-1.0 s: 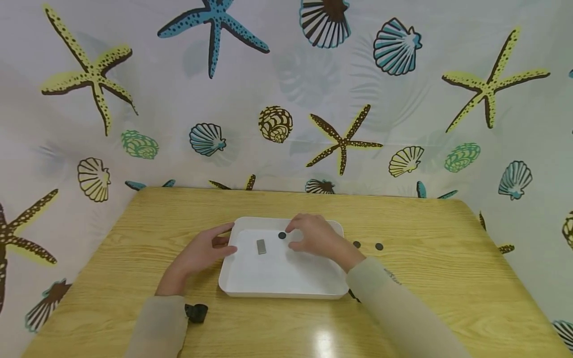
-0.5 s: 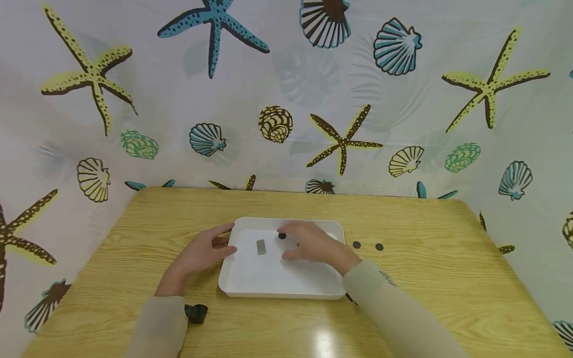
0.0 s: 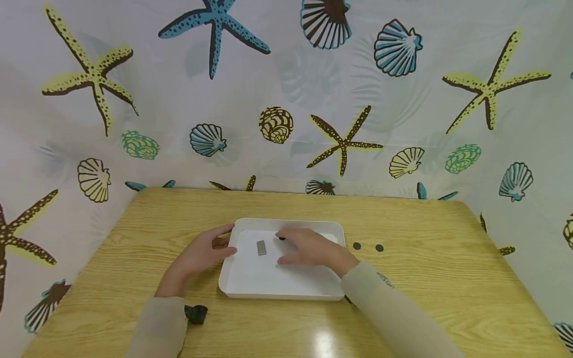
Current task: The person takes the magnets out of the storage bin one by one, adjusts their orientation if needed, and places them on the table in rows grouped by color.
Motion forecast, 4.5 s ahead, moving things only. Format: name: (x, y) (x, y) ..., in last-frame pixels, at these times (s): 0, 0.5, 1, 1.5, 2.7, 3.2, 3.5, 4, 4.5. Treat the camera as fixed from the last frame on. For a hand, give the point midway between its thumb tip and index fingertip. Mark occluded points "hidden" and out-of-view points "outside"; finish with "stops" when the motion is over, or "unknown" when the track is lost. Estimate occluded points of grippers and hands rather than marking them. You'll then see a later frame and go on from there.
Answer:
black round magnet: (282, 238) (284, 246) (284, 249) (285, 250) (284, 245) (286, 239) (292, 235) (305, 230) (322, 226)
right hand: (264, 241) (268, 243) (268, 245) (268, 245) (268, 240) (271, 236) (276, 233) (288, 228) (303, 224)

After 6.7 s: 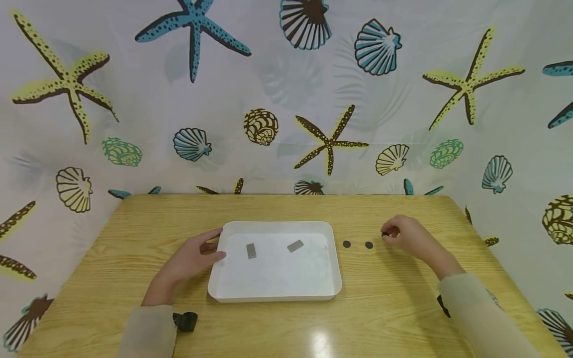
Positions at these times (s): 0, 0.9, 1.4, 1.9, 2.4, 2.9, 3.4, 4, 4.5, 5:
black round magnet: (385, 235) (390, 243) stops
right hand: (357, 231) (362, 238) (362, 239) (359, 232) (346, 224) (327, 221) (311, 226) (299, 233) (293, 238) (288, 240)

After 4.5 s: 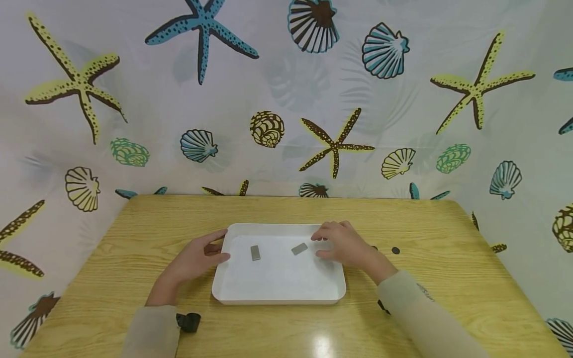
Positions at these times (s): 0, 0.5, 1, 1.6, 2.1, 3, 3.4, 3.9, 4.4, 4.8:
right hand: (297, 241) (292, 242) (287, 244) (285, 246) (286, 245) (289, 247) stops

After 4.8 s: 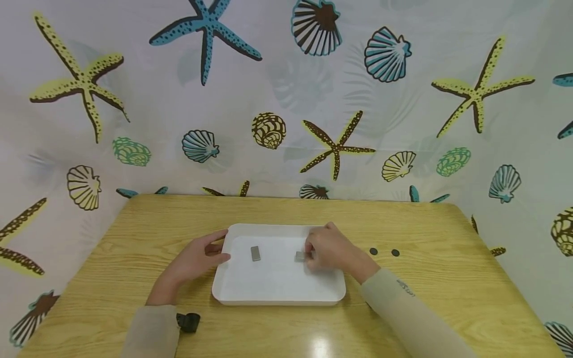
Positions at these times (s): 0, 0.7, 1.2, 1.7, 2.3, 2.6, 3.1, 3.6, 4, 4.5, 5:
silver rectangular magnet: (302, 257) (314, 247) (325, 244) (339, 244) (357, 252) (362, 258) (358, 268) stops
right hand: (293, 249) (303, 242) (314, 241) (326, 241) (341, 248) (346, 252) (343, 262) (341, 263) (341, 262) (334, 251) (319, 242)

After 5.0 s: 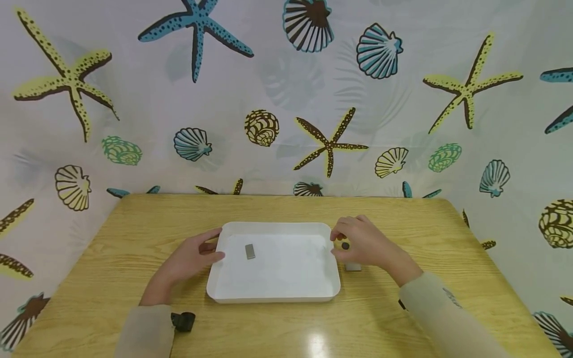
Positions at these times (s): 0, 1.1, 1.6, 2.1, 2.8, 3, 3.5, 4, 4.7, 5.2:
silver rectangular magnet: (250, 252) (250, 252) (250, 252) (250, 252) (250, 255) (251, 256) (269, 253) (282, 253) (293, 256) (294, 257)
right hand: (314, 239) (276, 240) (262, 241) (253, 247) (237, 254) (238, 255) (253, 252) (266, 253) (277, 251) (279, 251)

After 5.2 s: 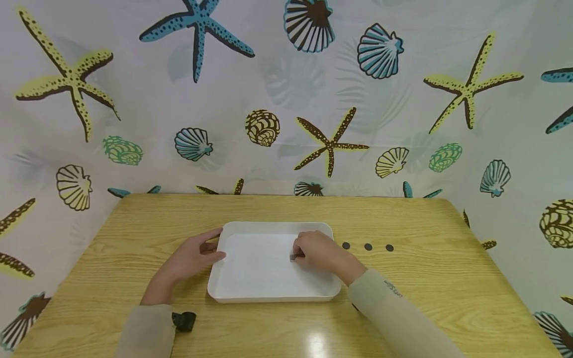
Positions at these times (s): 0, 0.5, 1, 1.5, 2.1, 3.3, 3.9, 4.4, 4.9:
silver rectangular magnet: (295, 257) (294, 258) (294, 258) (296, 257) (293, 257) (301, 248) (328, 243) (354, 246) (378, 254)
right hand: (280, 251) (282, 253) (283, 253) (285, 253) (282, 250) (290, 243) (313, 239) (336, 241) (356, 249)

